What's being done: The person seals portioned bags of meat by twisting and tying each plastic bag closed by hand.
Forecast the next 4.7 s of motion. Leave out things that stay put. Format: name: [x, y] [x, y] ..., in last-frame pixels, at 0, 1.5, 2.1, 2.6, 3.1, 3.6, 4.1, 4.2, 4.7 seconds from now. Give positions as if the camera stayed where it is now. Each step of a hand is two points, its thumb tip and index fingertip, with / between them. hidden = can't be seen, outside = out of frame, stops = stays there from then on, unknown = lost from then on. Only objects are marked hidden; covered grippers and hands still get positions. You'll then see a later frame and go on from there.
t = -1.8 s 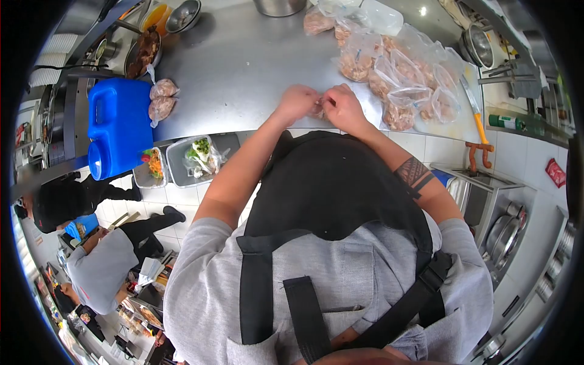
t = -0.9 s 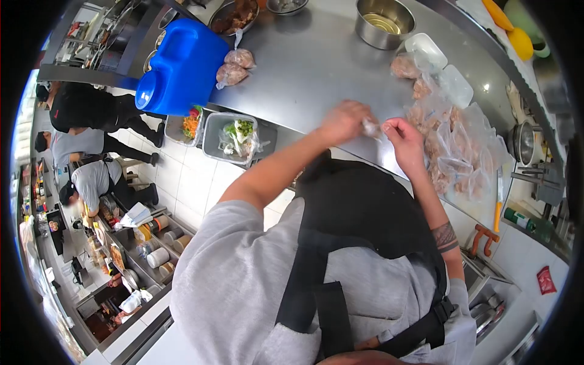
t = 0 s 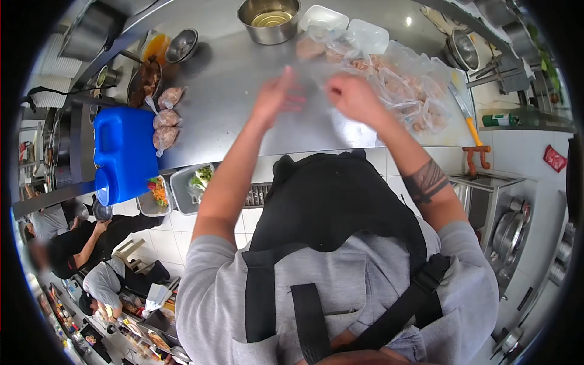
clear plastic bag of meat: [330, 84] [290, 106] [291, 116] [293, 138] [298, 144] [286, 103] [335, 113] [331, 108] [309, 116]
left hand: [295, 85]/[294, 84] [258, 93]/[260, 87] [297, 106]/[294, 103] [288, 111]/[293, 120] [286, 132]/[291, 129] [275, 114]/[279, 119] [307, 143]/[309, 140] [306, 134]/[310, 129] [301, 112]/[301, 105]
right hand: [330, 95]/[333, 92] [287, 105]/[287, 90] [268, 76]/[274, 69] [287, 105]/[270, 85] [304, 115]/[300, 115] [308, 118]/[311, 117] [303, 109]/[302, 107] [302, 108]/[303, 105] [306, 106]/[309, 111]

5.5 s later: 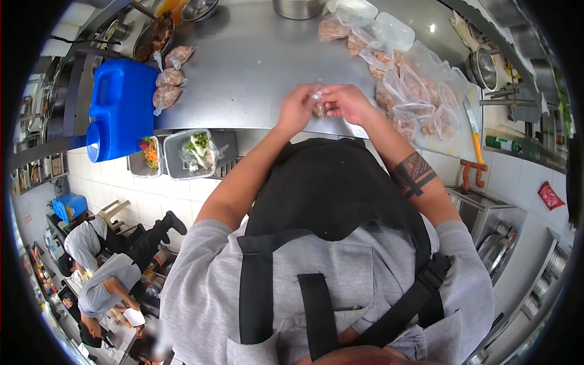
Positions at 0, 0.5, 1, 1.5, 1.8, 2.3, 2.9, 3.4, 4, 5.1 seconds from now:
clear plastic bag of meat: [319, 106] [317, 97] [316, 88] [325, 94] [325, 107] [301, 96] [179, 57] stops
clear plastic bag of meat: [333, 28] [333, 28] [333, 28] [333, 28] [333, 28] [333, 28] [335, 30] [320, 76] [309, 81] [298, 87]
left hand: [315, 98]/[316, 89] [313, 95]/[314, 92] [317, 95]/[319, 91] [318, 98]/[321, 93] [322, 103]/[321, 100] [296, 96]/[298, 85] [200, 69]/[196, 55] [319, 79]/[319, 74] [286, 59]/[290, 51] [309, 88]/[313, 77]
right hand: [322, 95]/[321, 95] [317, 98]/[317, 97] [322, 101]/[321, 93] [323, 93]/[323, 98] [323, 91]/[326, 94] [305, 98]/[308, 97] [346, 41]/[350, 28] [328, 92]/[332, 91] [344, 68]/[341, 60] [408, 29]/[410, 30]

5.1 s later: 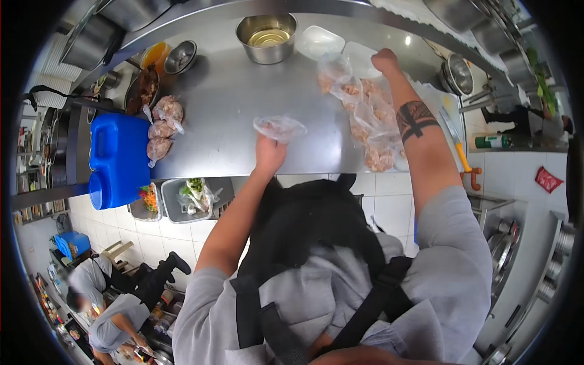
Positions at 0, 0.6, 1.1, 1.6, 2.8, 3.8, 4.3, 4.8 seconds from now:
clear plastic bag of meat: [277, 130] [265, 138] [264, 140] [272, 132] [259, 118] [281, 134] [258, 138] [259, 142]
translucent white plastic container: [362, 60] [332, 35] [321, 41] [406, 67] [403, 151] hidden hidden hidden
white plastic container: [320, 43] [320, 43] [320, 43] [414, 76] [410, 158] hidden hidden hidden
left hand: [284, 134]/[287, 123] [268, 146]/[268, 135] [264, 148]/[265, 137] [277, 139]/[283, 134] [278, 116]/[271, 112] [288, 145]/[285, 141] [259, 144]/[258, 135] [264, 142]/[262, 134]
right hand: [374, 55]/[377, 56] [353, 34]/[351, 36] [339, 42]/[338, 46] [434, 83]/[432, 90] [409, 161]/[405, 162] [280, 134]/[279, 125] [256, 116]/[258, 108] [265, 139]/[257, 132]

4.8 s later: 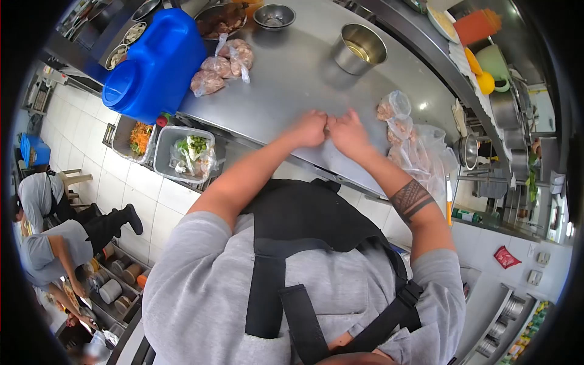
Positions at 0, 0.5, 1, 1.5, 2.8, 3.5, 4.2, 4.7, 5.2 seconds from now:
clear plastic bag of meat: [328, 130] [327, 136] [323, 157] [336, 150] [327, 138] [338, 141] [348, 143] [346, 134] [344, 124]
left hand: [329, 133]/[328, 126] [324, 138]/[322, 132] [330, 145]/[332, 149] [337, 140]/[334, 147] [329, 123]/[322, 131] [340, 158]/[346, 158] [346, 140]/[353, 131] [342, 126]/[348, 121] [339, 121]/[342, 118]
right hand: [337, 131]/[332, 121] [339, 137]/[334, 131] [347, 141]/[351, 140] [352, 138]/[360, 140] [356, 136]/[352, 134] [355, 145]/[353, 141] [356, 132]/[352, 131] [351, 126]/[349, 127] [349, 123]/[346, 122]

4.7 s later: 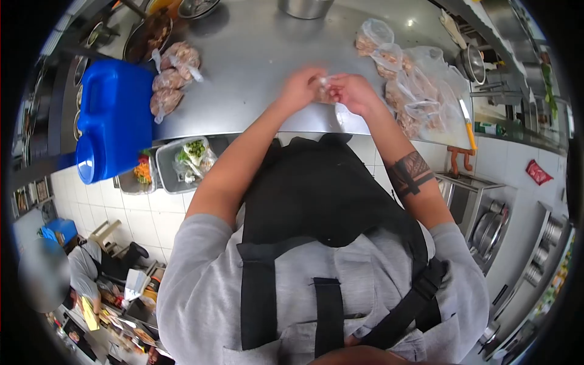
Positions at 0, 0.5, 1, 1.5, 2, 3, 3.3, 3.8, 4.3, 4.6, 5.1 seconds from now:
clear plastic bag of meat: [324, 91] [317, 82] [312, 86] [314, 89] [312, 92] [264, 100] [191, 83] stops
clear plastic bag of meat: [371, 38] [371, 38] [371, 38] [371, 38] [371, 38] [371, 38] [369, 35] [341, 44] [310, 76] [310, 79] [305, 76]
left hand: [319, 82]/[324, 74] [315, 77]/[317, 73] [313, 78]/[313, 78] [316, 77]/[317, 77] [313, 82]/[314, 80] [254, 95]/[257, 89] [188, 93]/[196, 80] [285, 66]/[287, 65] [282, 62]/[280, 62] [282, 64]/[281, 62] [303, 59]/[305, 53]
right hand: [329, 78]/[328, 79] [326, 75]/[323, 76] [316, 83]/[315, 76] [318, 85]/[319, 78] [323, 85]/[320, 84] [268, 90]/[272, 88] [362, 35]/[377, 23] [351, 38]/[354, 37] [350, 70]/[354, 68] [351, 68]/[353, 65] [300, 87]/[301, 71]

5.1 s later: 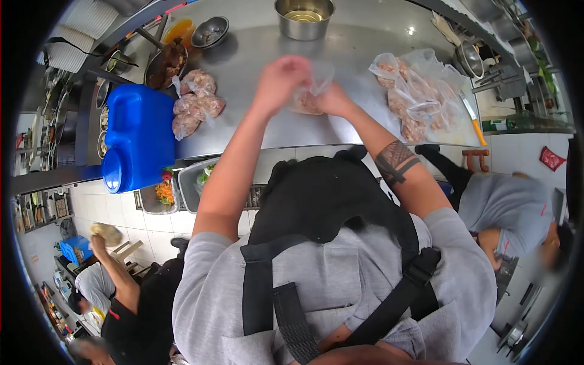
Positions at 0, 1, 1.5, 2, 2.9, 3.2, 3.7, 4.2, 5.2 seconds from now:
clear plastic bag of meat: [310, 94] [310, 100] [297, 132] [303, 123] [333, 117] [342, 116] [314, 113] [318, 117] [313, 112]
left hand: [302, 76]/[304, 70] [296, 94]/[302, 97] [294, 124]/[296, 122] [301, 110]/[302, 113] [366, 141]/[368, 136] [333, 127]/[333, 124] [315, 111]/[318, 105] [316, 104]/[319, 99] [308, 106]/[310, 107]
right hand: [305, 103]/[306, 89] [312, 68]/[315, 56] [307, 124]/[295, 116] [316, 113]/[317, 113] [327, 110]/[323, 115] [322, 113]/[320, 111] [318, 110]/[321, 108] [322, 103]/[322, 105] [314, 108]/[314, 97]

